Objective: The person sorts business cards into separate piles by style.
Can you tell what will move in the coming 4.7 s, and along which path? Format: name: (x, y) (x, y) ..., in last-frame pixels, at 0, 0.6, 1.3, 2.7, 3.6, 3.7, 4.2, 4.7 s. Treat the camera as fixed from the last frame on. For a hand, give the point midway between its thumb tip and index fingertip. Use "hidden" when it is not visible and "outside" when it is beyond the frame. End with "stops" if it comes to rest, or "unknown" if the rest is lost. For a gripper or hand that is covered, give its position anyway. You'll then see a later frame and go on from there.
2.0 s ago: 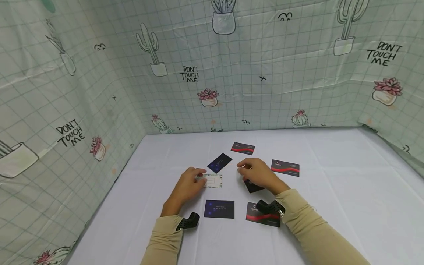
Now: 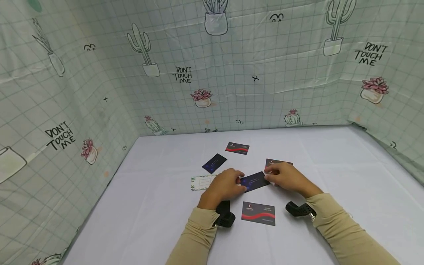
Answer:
dark blue business card: (254, 181) (252, 181) (253, 181) (255, 180) (249, 178) (248, 178) (242, 178) (233, 175)
left hand: (246, 181) (246, 183) (246, 183) (247, 179) (240, 176) (239, 176) (232, 176) (224, 174)
right hand: (265, 174) (264, 175) (264, 176) (266, 176) (260, 173) (260, 172) (254, 173) (245, 172)

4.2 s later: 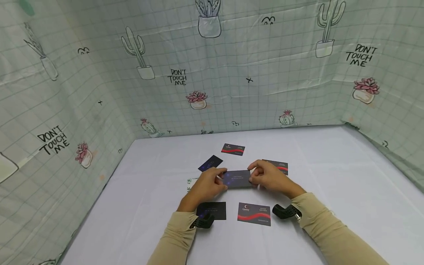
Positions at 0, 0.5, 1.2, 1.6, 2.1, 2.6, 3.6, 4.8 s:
dark blue business card: (237, 179) (228, 177) (227, 178) stops
left hand: (228, 177) (220, 175) (219, 177) (220, 179) (220, 179) (222, 177) (203, 197) (201, 207)
right hand: (250, 174) (241, 173) (241, 175) (242, 176) (242, 176) (242, 175) (226, 191) (222, 209)

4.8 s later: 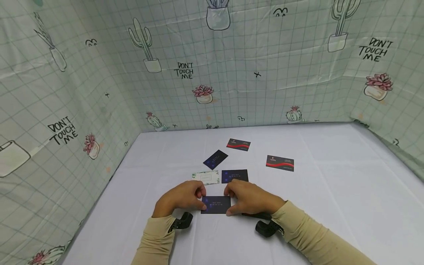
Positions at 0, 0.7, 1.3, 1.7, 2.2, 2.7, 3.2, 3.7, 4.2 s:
dark blue business card: (216, 205) (217, 201) (217, 198) (218, 197) (219, 193) (228, 177) (232, 171) (237, 166) (239, 166)
left hand: (206, 201) (207, 197) (207, 194) (207, 192) (210, 188) (218, 173) (223, 166) (227, 162) (229, 163)
right hand: (227, 204) (228, 199) (228, 195) (228, 193) (231, 187) (239, 171) (243, 166) (249, 161) (250, 161)

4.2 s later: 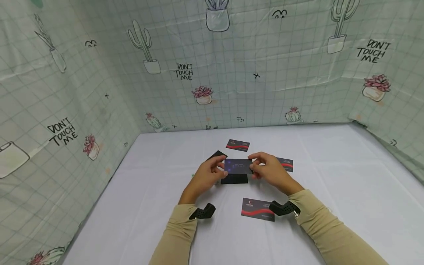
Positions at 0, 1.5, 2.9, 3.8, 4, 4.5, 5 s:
dark blue business card: (239, 166) (235, 172) (233, 176) stops
left hand: (228, 164) (226, 171) (226, 175) (221, 166) (213, 161) (206, 162) (205, 160)
right hand: (250, 161) (247, 168) (246, 171) (247, 169) (247, 167) (244, 161) (234, 155)

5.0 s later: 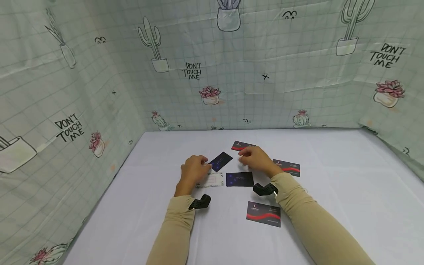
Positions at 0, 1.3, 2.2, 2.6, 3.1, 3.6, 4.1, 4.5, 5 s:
dark blue business card: (221, 161) (220, 161) (222, 160) (222, 157) (224, 156) (229, 157) (234, 165) (238, 167) (239, 169)
left hand: (211, 162) (212, 164) (212, 160) (212, 156) (214, 154) (218, 155) (223, 159) (226, 162) (229, 164)
right hand: (240, 157) (231, 159) (235, 156) (236, 155) (238, 153) (242, 150) (246, 160) (250, 162) (252, 165)

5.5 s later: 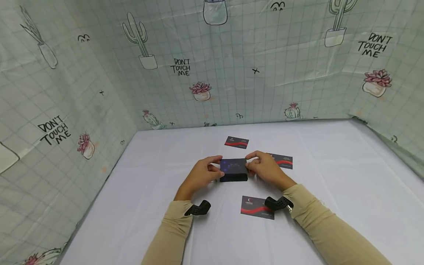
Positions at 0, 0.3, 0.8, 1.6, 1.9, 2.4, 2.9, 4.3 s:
left hand: (224, 165) (224, 166) (225, 168) (226, 172) (226, 172) (226, 172) (227, 172) (259, 166)
right hand: (247, 162) (245, 163) (244, 168) (244, 171) (244, 171) (245, 170) (244, 170) (286, 160)

